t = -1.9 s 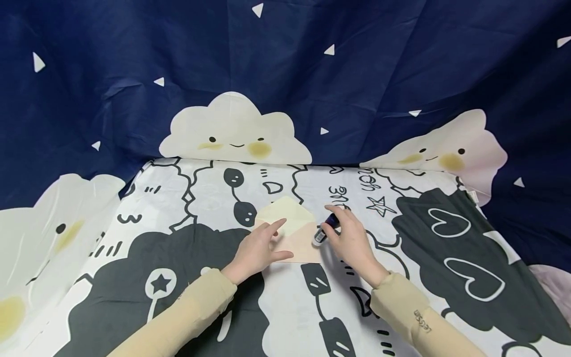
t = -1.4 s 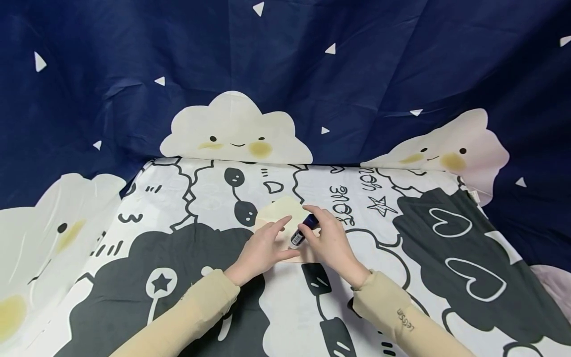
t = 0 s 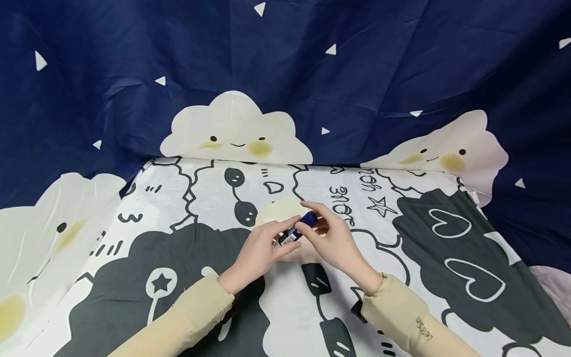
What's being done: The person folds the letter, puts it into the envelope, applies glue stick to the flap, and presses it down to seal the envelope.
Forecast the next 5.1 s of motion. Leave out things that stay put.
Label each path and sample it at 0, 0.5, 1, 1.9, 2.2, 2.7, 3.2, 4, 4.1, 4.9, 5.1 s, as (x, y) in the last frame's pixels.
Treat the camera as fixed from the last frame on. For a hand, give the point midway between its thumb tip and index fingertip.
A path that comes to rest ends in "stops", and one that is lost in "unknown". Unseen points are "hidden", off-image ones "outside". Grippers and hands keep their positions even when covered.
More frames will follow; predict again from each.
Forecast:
blue and white glue stick: (291, 234) (289, 234) (289, 234) (287, 236) (287, 237) (265, 235) (263, 230) (270, 231) stops
dark blue glue stick cap: (309, 220) (310, 223) (312, 227) (311, 231) (312, 231) (343, 217) (354, 217) (360, 236) (361, 238) (360, 244) (358, 244)
left hand: (307, 231) (305, 232) (303, 234) (300, 239) (300, 239) (277, 238) (276, 232) (281, 234) stops
right hand: (305, 215) (307, 218) (309, 229) (310, 234) (310, 235) (341, 220) (351, 219) (359, 238) (359, 240) (358, 247) (357, 247)

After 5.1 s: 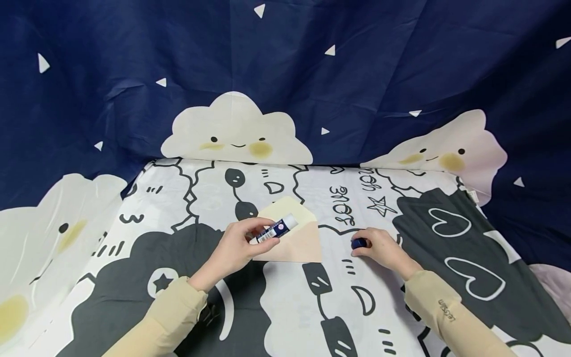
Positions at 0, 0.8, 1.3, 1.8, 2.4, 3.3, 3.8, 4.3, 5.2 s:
blue and white glue stick: (273, 232) (273, 232) (274, 230) (276, 229) (278, 224) (287, 218) (285, 211) (285, 217) (281, 216)
left hand: (284, 234) (284, 235) (285, 233) (287, 232) (288, 226) (297, 219) (297, 211) (295, 208) (290, 207)
right hand: (357, 247) (355, 248) (355, 248) (353, 246) (341, 241) (296, 230) (292, 227) (294, 229) (298, 232)

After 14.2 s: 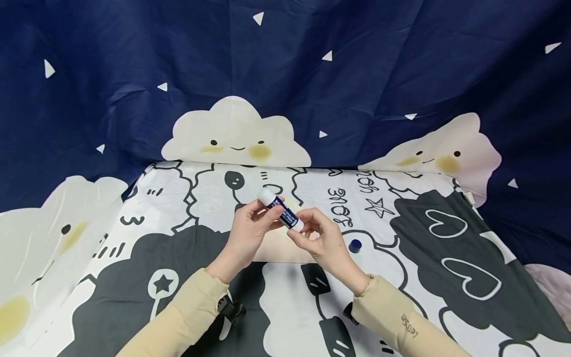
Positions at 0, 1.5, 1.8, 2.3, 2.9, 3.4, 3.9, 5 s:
blue and white glue stick: (283, 212) (308, 202) (308, 202) (306, 214) (295, 229) (290, 231) (286, 230) (283, 228)
left hand: (290, 203) (274, 236) (271, 246) stops
right hand: (298, 226) (323, 211) (324, 210) (323, 217) (308, 228) (302, 230) (295, 229) (287, 226)

